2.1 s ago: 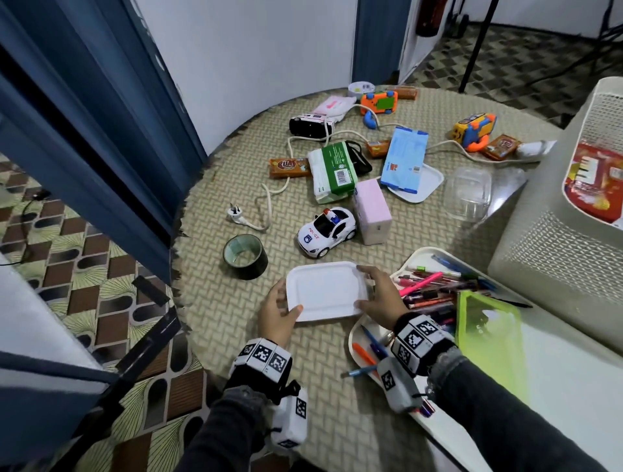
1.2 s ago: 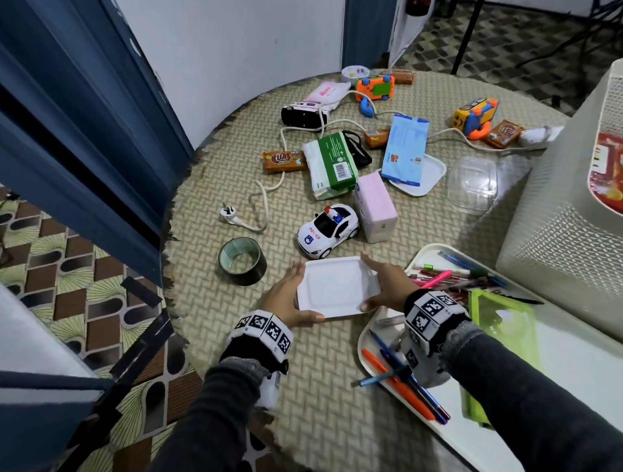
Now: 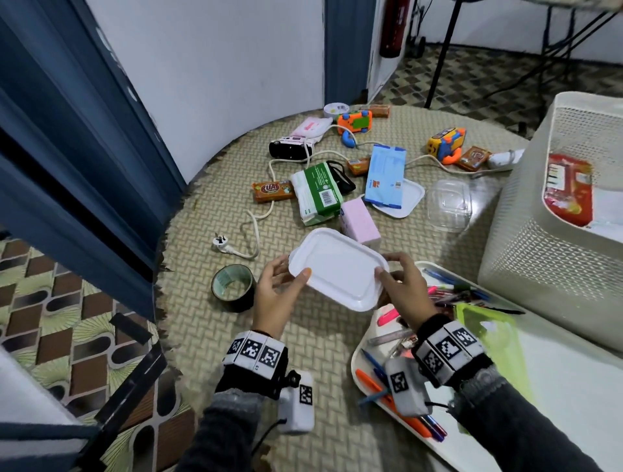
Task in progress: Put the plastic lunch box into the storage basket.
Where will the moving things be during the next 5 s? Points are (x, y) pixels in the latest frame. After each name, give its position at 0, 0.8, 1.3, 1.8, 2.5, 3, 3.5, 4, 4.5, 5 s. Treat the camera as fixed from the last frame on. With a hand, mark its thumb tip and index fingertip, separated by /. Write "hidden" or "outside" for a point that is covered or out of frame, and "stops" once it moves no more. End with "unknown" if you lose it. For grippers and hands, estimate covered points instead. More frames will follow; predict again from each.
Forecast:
plastic lunch box with white lid: (338, 269) (389, 276) (434, 292) (534, 304) outside outside outside outside (599, 88) (509, 196)
left hand: (309, 273)/(292, 256) (397, 292)/(373, 258) (451, 308)/(437, 292) (586, 327)/(564, 308) outside outside outside outside outside outside
right hand: (379, 268)/(381, 259) (433, 269)/(423, 266) (508, 290)/(494, 285) outside/(622, 313) outside outside outside outside outside outside/(592, 127)

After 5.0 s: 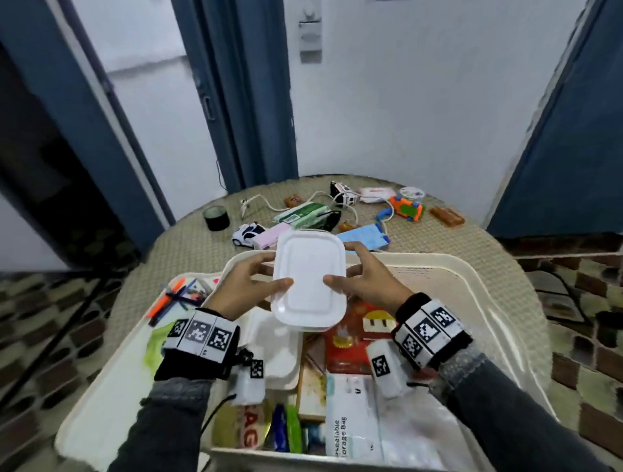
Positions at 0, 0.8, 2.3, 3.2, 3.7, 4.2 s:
plastic lunch box with white lid: (310, 279) (271, 321) (265, 329) (268, 334) stops
left hand: (290, 282)/(287, 256) (249, 348)/(247, 286) (253, 313)/(253, 288) (520, 398)/(536, 373) outside outside
right hand: (323, 278)/(335, 250) (286, 329)/(298, 302) (290, 309)/(298, 285) (571, 375)/(577, 340) outside outside

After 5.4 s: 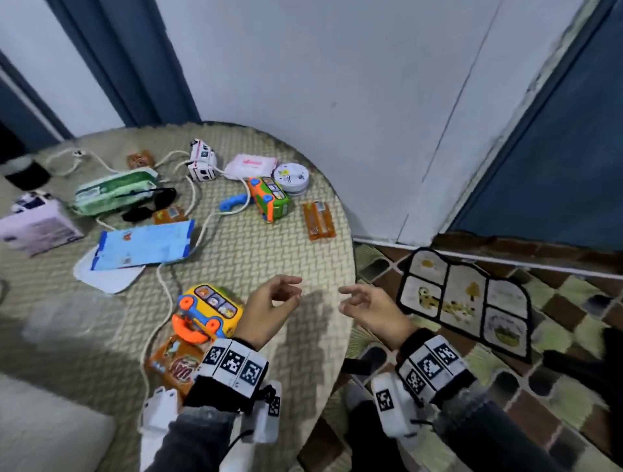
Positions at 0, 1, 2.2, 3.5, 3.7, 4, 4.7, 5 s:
clear plastic lunch box base: (73, 321) (61, 305) (104, 280) (255, 250) (256, 249) (256, 257) stops
flat blue wet wipe pack: (144, 244) (144, 244) (144, 244) (144, 244) (144, 244) (144, 244) (158, 223) (185, 218)
left hand: (297, 293)/(300, 279) (74, 310)/(57, 315) (119, 299)/(79, 309) (243, 273)/(231, 270) (229, 267)/(207, 270) (155, 255)/(138, 259) (174, 242)/(155, 246) (180, 233)/(164, 232)
right hand: (337, 304)/(337, 291) (118, 269)/(113, 267) (120, 271)/(119, 252) (283, 239)/(274, 227) (274, 231)/(266, 218) (200, 226)/(188, 217) (190, 219)/(187, 209) (208, 210)/(204, 199)

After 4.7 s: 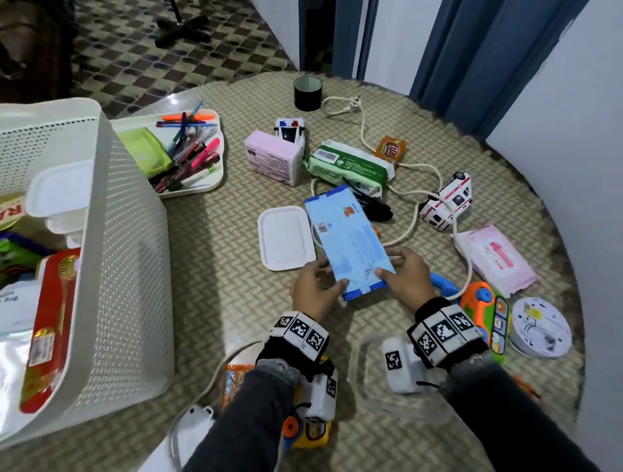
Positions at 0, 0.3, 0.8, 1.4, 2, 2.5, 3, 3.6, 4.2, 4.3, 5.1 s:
clear plastic lunch box base: (394, 380) (394, 380) (394, 380) (394, 380) (394, 380) (394, 380) (401, 365) (400, 362) (402, 361) (402, 361) (389, 390)
white lunch box lid: (286, 237) (286, 237) (287, 237) (310, 250) (401, 340) (402, 373) (401, 356) (400, 355) (402, 355) (402, 355) (391, 375)
flat blue wet wipe pack: (349, 241) (375, 255) (372, 246) stops
left hand: (342, 281)/(326, 262) (356, 277)/(345, 256) (283, 268)/(265, 249) (304, 290)/(284, 275) (368, 331)/(356, 326) (375, 371)/(353, 327) (378, 358)/(361, 318) (373, 382)/(365, 309) (375, 378)/(362, 307) (375, 379)/(362, 308) (394, 366)/(380, 338)
right hand: (378, 269)/(386, 254) (402, 276)/(410, 256) (308, 260)/(313, 242) (339, 268)/(336, 237) (447, 350)/(452, 314) (441, 412)/(452, 355) (425, 415)/(439, 329) (428, 404)/(443, 330) (434, 405)/(444, 330) (431, 406)/(442, 331) (433, 340)/(419, 316)

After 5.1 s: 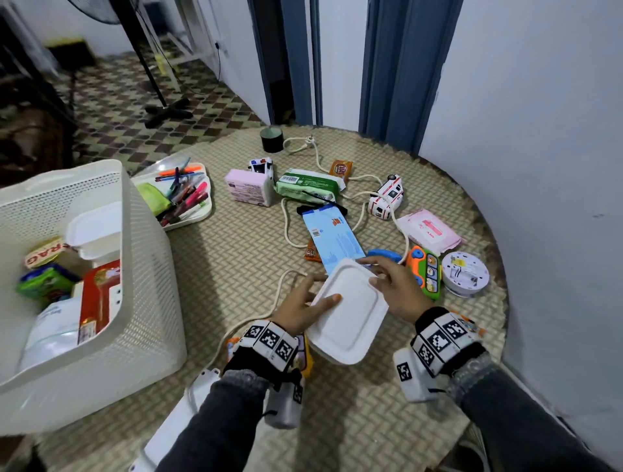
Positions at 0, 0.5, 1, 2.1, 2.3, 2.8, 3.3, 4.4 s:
clear plastic lunch box base: (346, 319) (322, 305) (269, 306) outside outside outside outside outside
white lunch box lid: (348, 311) (322, 297) (270, 298) outside outside outside outside outside
left hand: (340, 292)/(330, 279) (303, 286)/(301, 280) (241, 289)/(244, 283) outside outside outside outside outside/(5, 159)
right hand: (372, 279)/(357, 262) (340, 287)/(343, 267) (293, 281)/(296, 260) outside outside outside outside (11, 193)/(34, 195)

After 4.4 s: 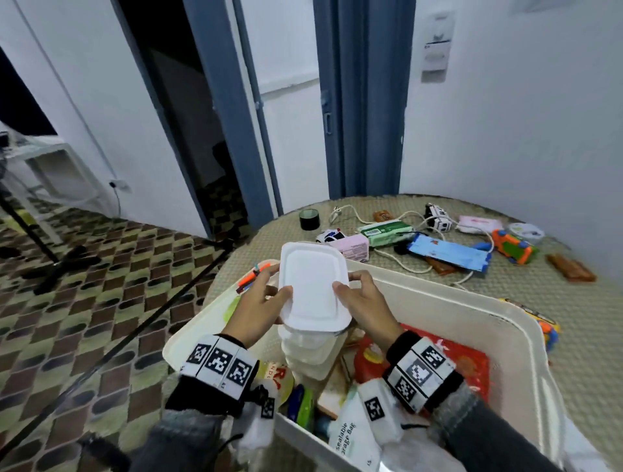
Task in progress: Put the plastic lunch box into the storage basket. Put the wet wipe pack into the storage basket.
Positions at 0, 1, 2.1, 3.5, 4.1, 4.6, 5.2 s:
clear plastic lunch box base: (313, 295) (352, 326) (342, 331) (329, 304) (329, 304) hidden hidden
white lunch box lid: (314, 287) (350, 319) (341, 322) (329, 299) (329, 299) hidden hidden
left hand: (289, 284)/(288, 265) (308, 305)/(313, 286) (302, 300)/(314, 275) (398, 309)/(414, 302) outside outside outside
right hand: (336, 283)/(342, 280) (340, 313)/(356, 297) (320, 312)/(342, 293) (427, 332)/(440, 327) outside outside outside

